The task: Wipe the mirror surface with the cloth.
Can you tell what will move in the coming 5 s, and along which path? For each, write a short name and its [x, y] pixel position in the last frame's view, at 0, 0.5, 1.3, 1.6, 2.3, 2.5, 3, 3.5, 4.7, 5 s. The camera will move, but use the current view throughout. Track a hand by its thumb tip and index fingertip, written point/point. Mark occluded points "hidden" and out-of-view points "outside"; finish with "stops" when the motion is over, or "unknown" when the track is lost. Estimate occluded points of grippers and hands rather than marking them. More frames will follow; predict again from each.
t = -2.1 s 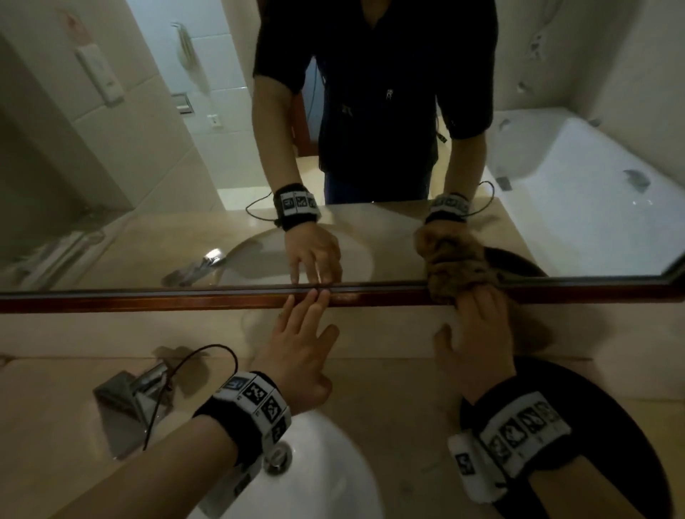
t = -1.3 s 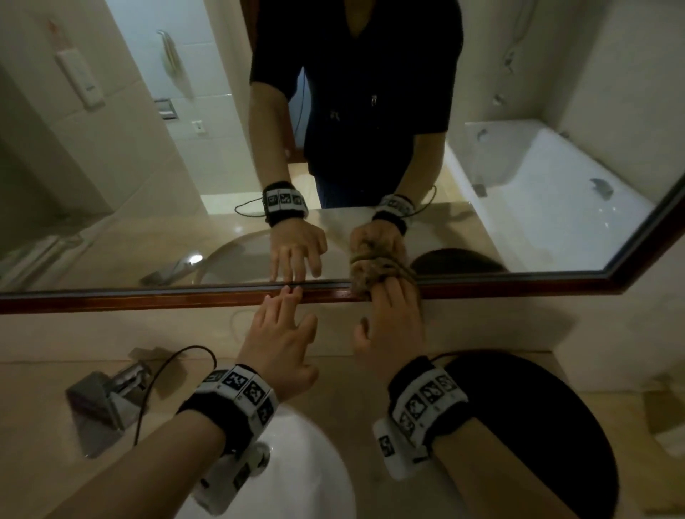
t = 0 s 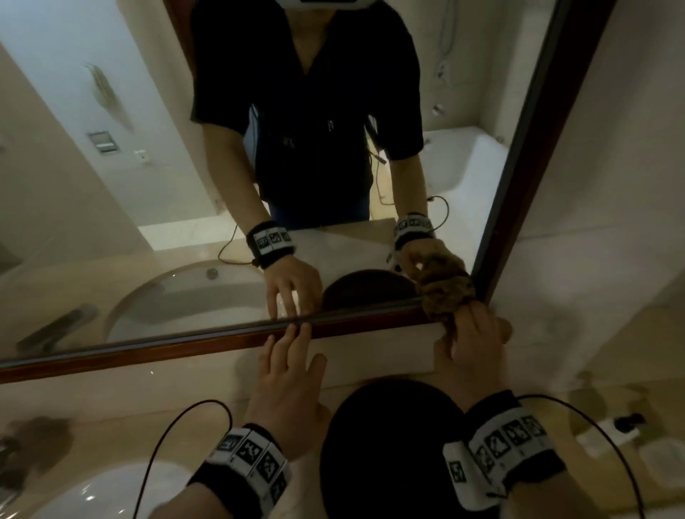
brown striped cloth: [451, 296] [323, 296] [222, 288] [187, 232] [180, 151] [254, 288] [195, 144] [9, 19] outside outside
left hand: [321, 414]/[321, 372] [323, 317]/[310, 289] [142, 285]/[119, 286] [96, 251]/[66, 254] [64, 180]/[24, 184] [171, 294]/[150, 299] [64, 162]/[27, 156] outside [172, 401]/[202, 369] [179, 386]/[190, 378]
right hand: [452, 334]/[453, 314] [316, 360]/[305, 312] [256, 342]/[233, 290] [210, 303]/[188, 238] [196, 227]/[178, 153] [263, 336]/[256, 290] [209, 221]/[199, 147] [29, 127]/outside outside [67, 48]/outside

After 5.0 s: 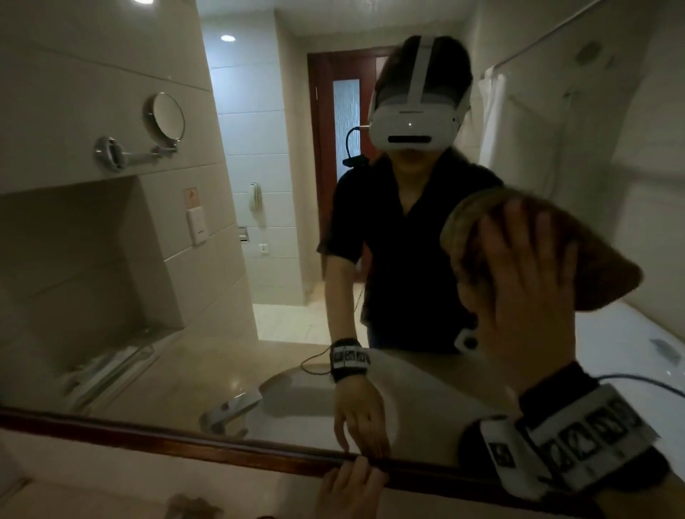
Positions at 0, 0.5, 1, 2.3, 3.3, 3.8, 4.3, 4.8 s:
brown striped cloth: [533, 251] [547, 265] [439, 324] [472, 382] outside outside outside outside
left hand: outside/[393, 517] outside/[383, 471] outside/[385, 473] outside/[384, 471] outside outside outside outside
right hand: [472, 274]/[485, 213] [488, 296]/[486, 237] [414, 362]/[381, 313] [468, 417]/[419, 378] outside outside/[647, 502] [669, 483]/outside outside

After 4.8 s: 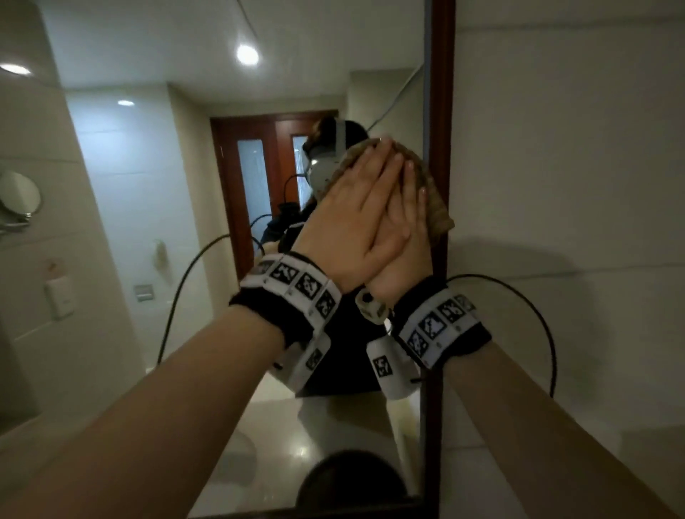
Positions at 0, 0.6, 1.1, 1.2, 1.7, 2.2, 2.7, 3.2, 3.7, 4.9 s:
brown striped cloth: [387, 190] [382, 291] [276, 40] [268, 65] [297, 168] outside [167, 95] [285, 20] outside [268, 459]
left hand: [402, 225]/[392, 164] [394, 327]/[387, 267] [284, 63]/outside [277, 87]/[261, 16] [299, 199]/[304, 138] [250, 22]/outside [182, 124]/[163, 60] [287, 47]/outside outside [270, 500]/[264, 448]
right hand: [348, 219]/[371, 168] [344, 329]/[359, 272] [233, 105]/[238, 11] [231, 128]/[229, 40] [243, 213]/[269, 140] [200, 74]/outside [153, 160]/[129, 80] [236, 94]/outside [12, 57]/outside [246, 516]/[249, 457]

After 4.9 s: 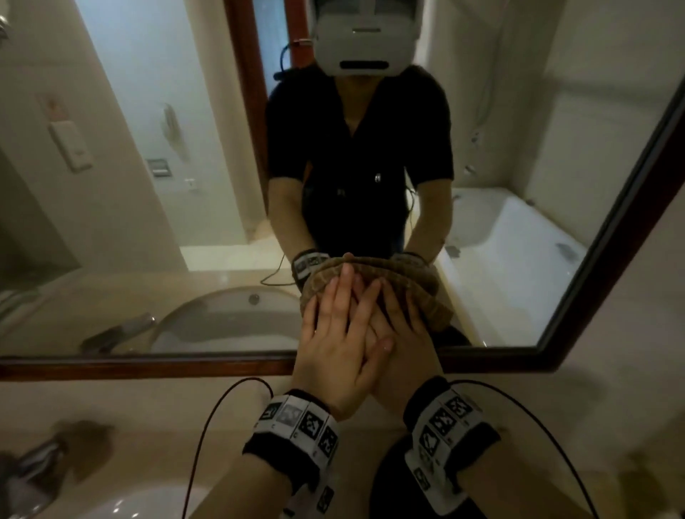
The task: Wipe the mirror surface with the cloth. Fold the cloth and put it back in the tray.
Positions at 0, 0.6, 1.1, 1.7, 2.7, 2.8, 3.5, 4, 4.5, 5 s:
brown striped cloth: [375, 295] [382, 353] [368, 475] outside outside outside outside hidden outside outside
left hand: [385, 336]/[372, 281] [348, 385]/[357, 374] [320, 494]/[338, 484] outside outside outside outside outside outside outside
right hand: [348, 352]/[348, 294] [412, 383]/[404, 360] [403, 462]/[399, 458] outside outside outside outside unknown

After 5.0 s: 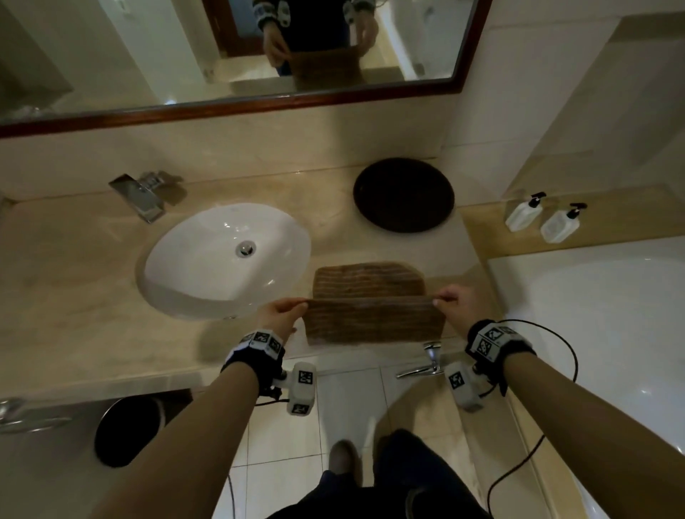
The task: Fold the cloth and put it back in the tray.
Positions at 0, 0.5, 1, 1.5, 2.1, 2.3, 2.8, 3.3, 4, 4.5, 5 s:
brown striped cloth: [372, 306] [375, 293] [372, 294] [373, 280] [367, 256] [368, 276] [370, 276] [369, 278] [371, 280] [375, 276] [373, 273]
left hand: [306, 302]/[309, 299] [314, 273]/[315, 271] [327, 273]/[325, 267] [322, 261]/[319, 251] [311, 273]/[314, 270] [320, 300]/[316, 302] [362, 268]/[349, 247] [356, 271]/[341, 250] [413, 256]/[416, 253] [411, 258]/[415, 256] [400, 244]/[403, 250]
right hand: [433, 302]/[432, 302] [422, 266]/[421, 267] [404, 274]/[392, 263] [416, 265]/[428, 257] [426, 275]/[424, 268] [418, 312]/[423, 306] [381, 272]/[385, 252] [380, 277]/[387, 253] [418, 285]/[428, 275] [416, 293]/[423, 293] [408, 303]/[414, 306]

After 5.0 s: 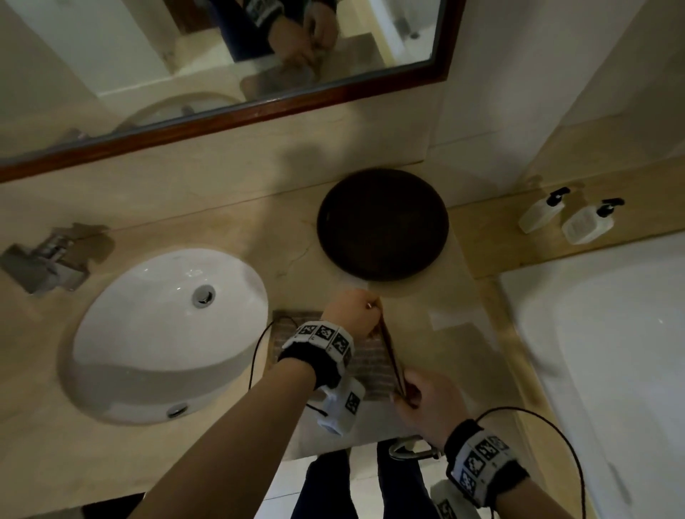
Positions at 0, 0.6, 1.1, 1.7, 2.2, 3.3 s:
brown striped cloth: [340, 355] [304, 349] [298, 347] [307, 357] [328, 351] [373, 268]
left hand: [374, 310]/[380, 319] [290, 316]/[288, 307] [278, 310]/[283, 300] [320, 325]/[320, 308] [316, 318]/[313, 325] [343, 245]/[347, 232]
right hand: [390, 397]/[399, 397] [286, 394]/[293, 382] [245, 392]/[267, 387] [318, 379]/[327, 385] [370, 340]/[365, 342] [408, 250]/[408, 250]

